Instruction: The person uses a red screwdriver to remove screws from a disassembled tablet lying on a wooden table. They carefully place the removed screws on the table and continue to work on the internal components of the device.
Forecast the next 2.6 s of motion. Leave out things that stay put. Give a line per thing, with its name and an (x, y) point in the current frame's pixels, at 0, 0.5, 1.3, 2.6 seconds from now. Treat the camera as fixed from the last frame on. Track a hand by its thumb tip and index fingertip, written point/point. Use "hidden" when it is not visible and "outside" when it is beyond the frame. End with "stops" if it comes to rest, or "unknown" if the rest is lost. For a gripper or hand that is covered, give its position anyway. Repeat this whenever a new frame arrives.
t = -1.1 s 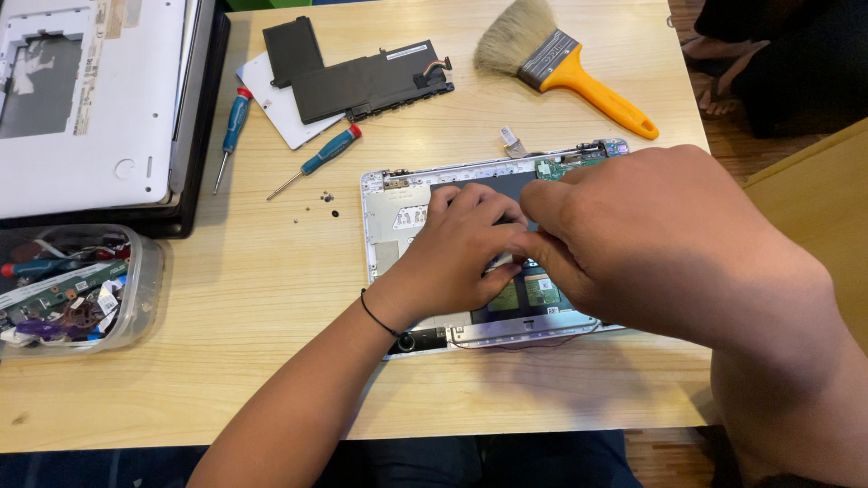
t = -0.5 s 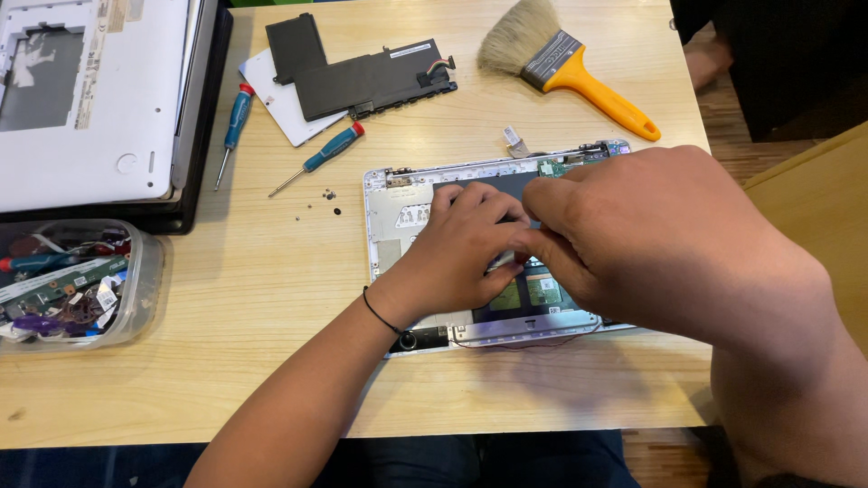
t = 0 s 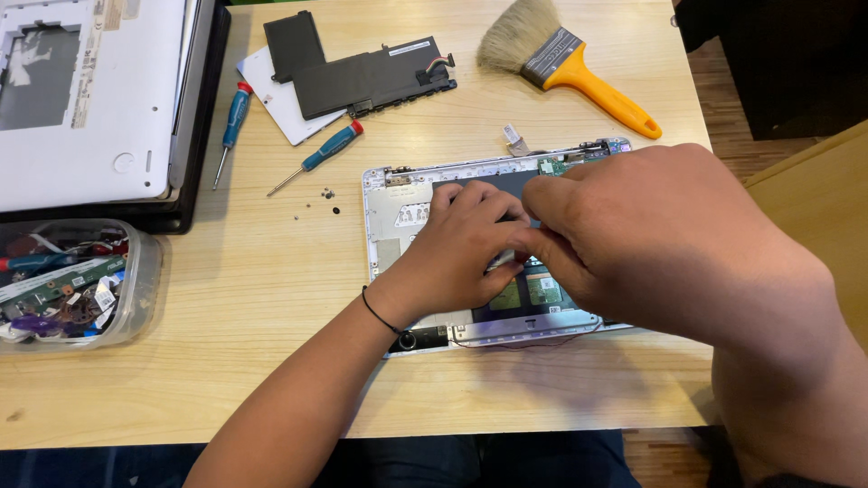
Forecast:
left hand: (517, 265)/(536, 249) (515, 265)/(531, 245) (516, 265)/(533, 243) (517, 266)/(519, 256)

